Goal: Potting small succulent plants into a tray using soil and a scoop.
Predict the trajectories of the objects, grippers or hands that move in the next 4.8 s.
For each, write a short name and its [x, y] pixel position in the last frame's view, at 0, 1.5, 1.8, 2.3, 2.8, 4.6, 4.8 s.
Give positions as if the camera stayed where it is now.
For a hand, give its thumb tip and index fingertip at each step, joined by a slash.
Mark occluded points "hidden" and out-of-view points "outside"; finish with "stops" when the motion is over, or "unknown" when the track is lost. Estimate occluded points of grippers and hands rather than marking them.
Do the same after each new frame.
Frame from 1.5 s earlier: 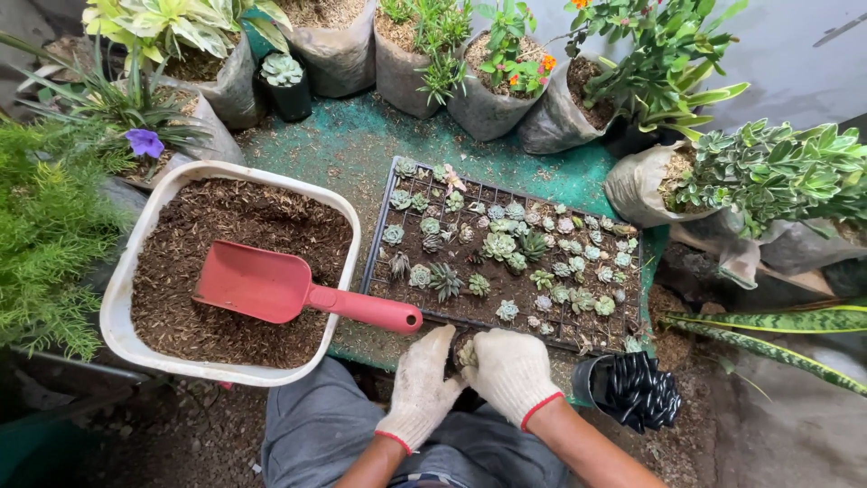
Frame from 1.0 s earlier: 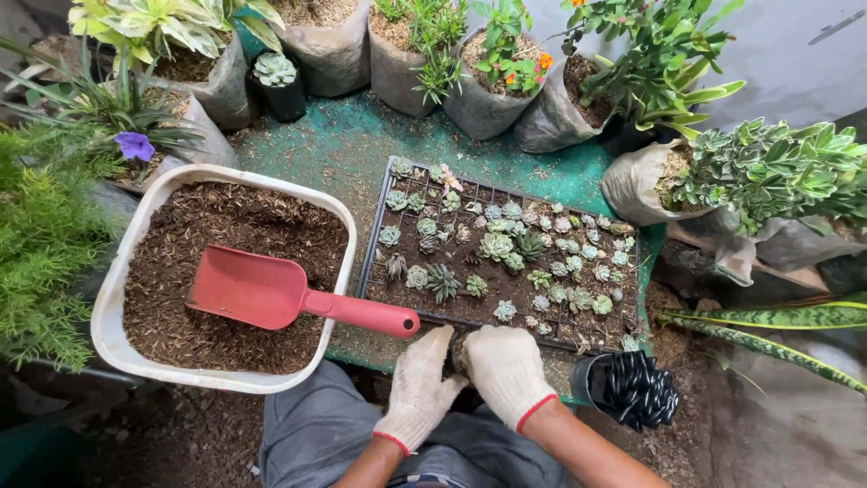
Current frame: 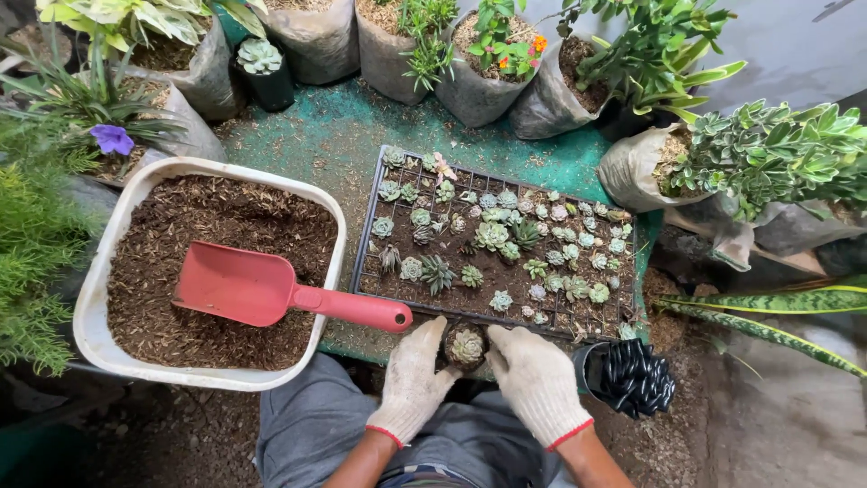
pale succulent in a small black bag: [466, 347] [470, 98] [296, 53] [272, 96] [258, 104] [246, 104] [246, 104]
left hand: [455, 369]/[443, 319] [442, 149]/[422, 90] [291, 84]/[289, 69] [252, 138]/[250, 155] [245, 119]/[245, 111] [501, 382]/[491, 326] [492, 358]/[472, 322]
right hand: [494, 354]/[502, 354] [455, 165]/[468, 96] [301, 91]/[309, 25] [278, 116]/[280, 73] [277, 132]/[283, 109] [443, 378]/[432, 379] [527, 350]/[489, 337]

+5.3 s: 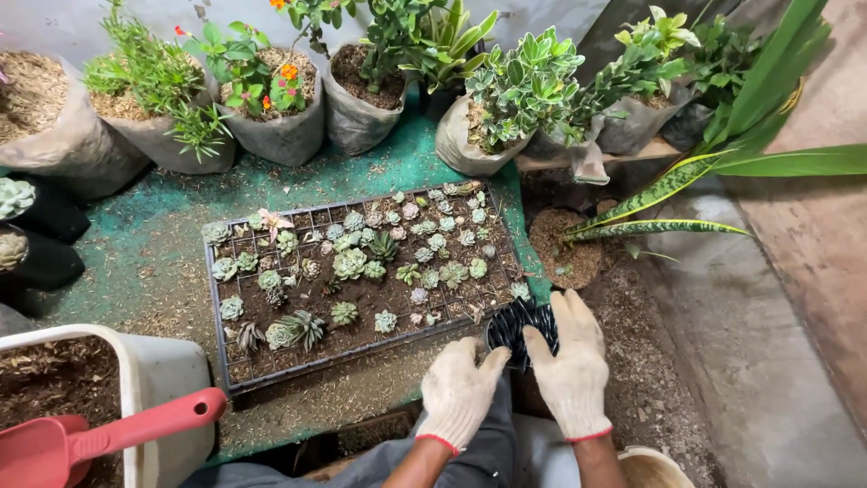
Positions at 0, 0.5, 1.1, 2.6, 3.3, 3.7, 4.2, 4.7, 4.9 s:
red plastic scoop: [57, 450] [57, 450] [57, 450] [57, 450] [57, 450] [57, 450] [57, 450] [54, 451] [72, 433]
small black plastic planting bag: [512, 333] [509, 342] [506, 345] [361, 396] [371, 395] [359, 403] [310, 444] outside outside
left hand: [502, 349]/[484, 358] [488, 352]/[488, 370] [487, 351]/[494, 362] [373, 411]/[378, 414] [374, 417]/[351, 396] [334, 430]/[332, 405] [286, 450]/[289, 432] outside/[225, 483] outside/[221, 478]
right hand: [531, 333]/[558, 295] [524, 333]/[543, 302] [514, 339]/[544, 301] [394, 395]/[387, 396] [386, 395]/[376, 381] [387, 407]/[376, 391] [319, 437]/[316, 409] [99, 480]/[112, 453] [97, 460]/[105, 439]

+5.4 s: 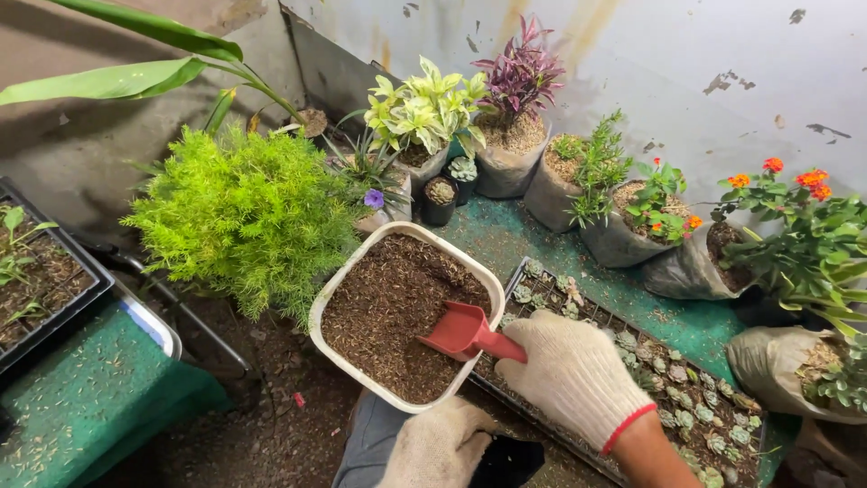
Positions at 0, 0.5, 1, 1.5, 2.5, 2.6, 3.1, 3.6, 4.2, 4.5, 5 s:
red plastic scoop: [470, 335] [458, 346] [473, 338] [545, 331] [487, 290] [474, 277] [487, 339] [462, 345] [471, 341] [523, 333] [524, 372]
small black plastic planting bag: [508, 460] [478, 453] [430, 384] [435, 355] [439, 378] [442, 381] [441, 384] [421, 368] [441, 377] [433, 371] [436, 379]
left hand: [475, 441]/[497, 432] [445, 434]/[455, 415] [398, 370]/[409, 353] [412, 330]/[414, 332] [409, 348]/[424, 337] [412, 352]/[428, 339] [410, 357]/[426, 344] [404, 329]/[419, 339] [419, 338]/[430, 334] [414, 328]/[421, 323] [428, 319]/[434, 314]
right hand: [509, 361]/[520, 363] [498, 388]/[500, 368] [514, 389]/[510, 361] [614, 391]/[606, 343] [576, 331]/[543, 312] [526, 308]/[524, 305] [528, 366]/[553, 356] [498, 394]/[500, 366] [501, 396]/[511, 363] [564, 398]/[573, 360] [597, 433]/[596, 392]

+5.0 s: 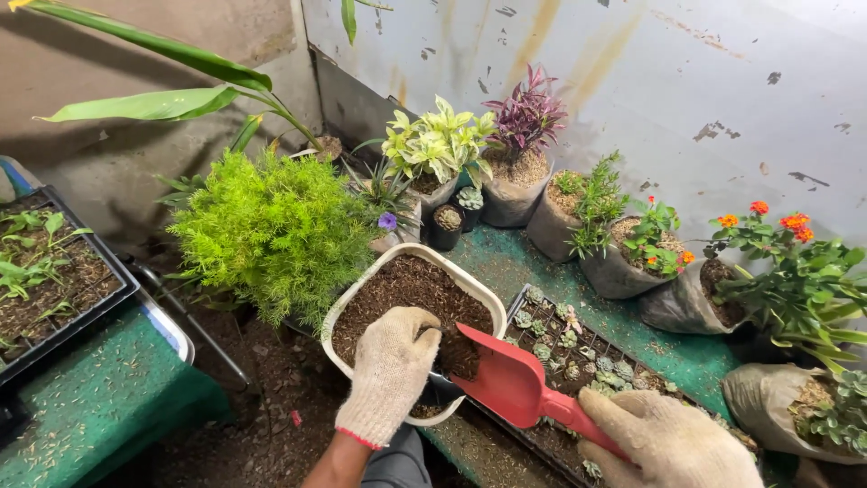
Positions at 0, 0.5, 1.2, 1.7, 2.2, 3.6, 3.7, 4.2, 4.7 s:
red plastic scoop: [520, 388] [530, 335] [468, 351] [486, 350] [527, 368] [462, 334] [476, 337] [477, 345] [482, 345]
left hand: [433, 332]/[438, 327] [410, 338]/[424, 331] [409, 344]/[421, 348] [426, 344]/[434, 336] [423, 323]/[424, 318] [414, 350]/[428, 346] [414, 349]/[427, 345] [428, 345]/[405, 348] [428, 347]/[431, 351]
right hand: [588, 449]/[587, 410] [586, 393]/[609, 381] [507, 389]/[524, 391] [514, 407]/[516, 371] [575, 419]/[572, 377] [499, 363]/[510, 360] [517, 375]/[536, 370] [515, 387]/[526, 375] [517, 402]/[523, 362]

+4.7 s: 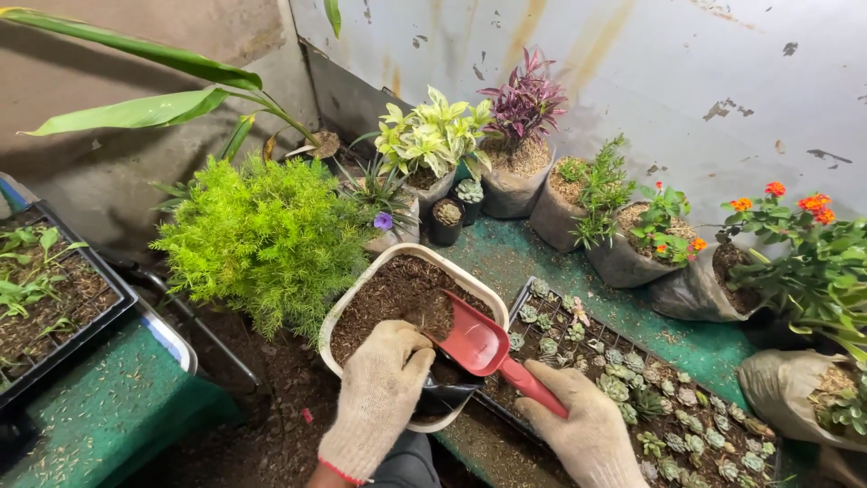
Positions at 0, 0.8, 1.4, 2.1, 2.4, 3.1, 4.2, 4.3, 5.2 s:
red plastic scoop: [485, 347] [498, 390] [432, 309] [486, 342] [476, 343] [522, 354] [505, 317] [479, 312] [446, 326]
small black plastic planting bag: [444, 388] [440, 386] [447, 397] [431, 381] [434, 389] [434, 377] [440, 380] [439, 378] [431, 376]
left hand: [428, 353]/[432, 356] [422, 335]/[427, 337] [424, 362]/[434, 360] [427, 352]/[400, 355] [439, 354]/[431, 371] [410, 355]/[416, 353] [416, 342]/[426, 338] [415, 343]/[425, 339] [396, 346]/[409, 340]
right hand: [523, 405]/[528, 363] [567, 466]/[541, 401] [470, 344]/[489, 348] [523, 384]/[539, 370] [512, 392]/[510, 356] [568, 415]/[569, 373] [555, 386]/[563, 350] [514, 372]/[520, 334] [459, 359]/[472, 373]

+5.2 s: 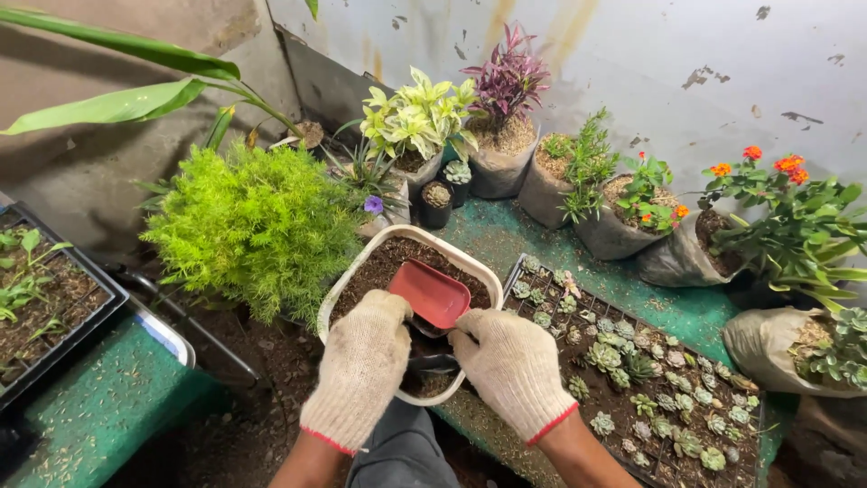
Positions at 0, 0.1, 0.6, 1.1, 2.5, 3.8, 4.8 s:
red plastic scoop: [439, 301] [439, 301] [439, 301] [439, 301] [439, 301] [439, 301] [469, 313]
small black plastic planting bag: [429, 351] [428, 345] [529, 389] [562, 453] [570, 444] [569, 437] [551, 429]
left hand: [393, 324]/[405, 318] [391, 318]/[400, 312] [479, 375]/[490, 358] [530, 433]/[531, 434] [545, 428]/[538, 435] [546, 415]/[541, 422] [395, 319]/[399, 294]
right hand: [456, 332]/[469, 345] [459, 326]/[459, 335] [572, 391]/[569, 380] [580, 454]/[579, 454] [584, 457]/[593, 466] [581, 470]/[582, 476] [516, 354]/[522, 340]

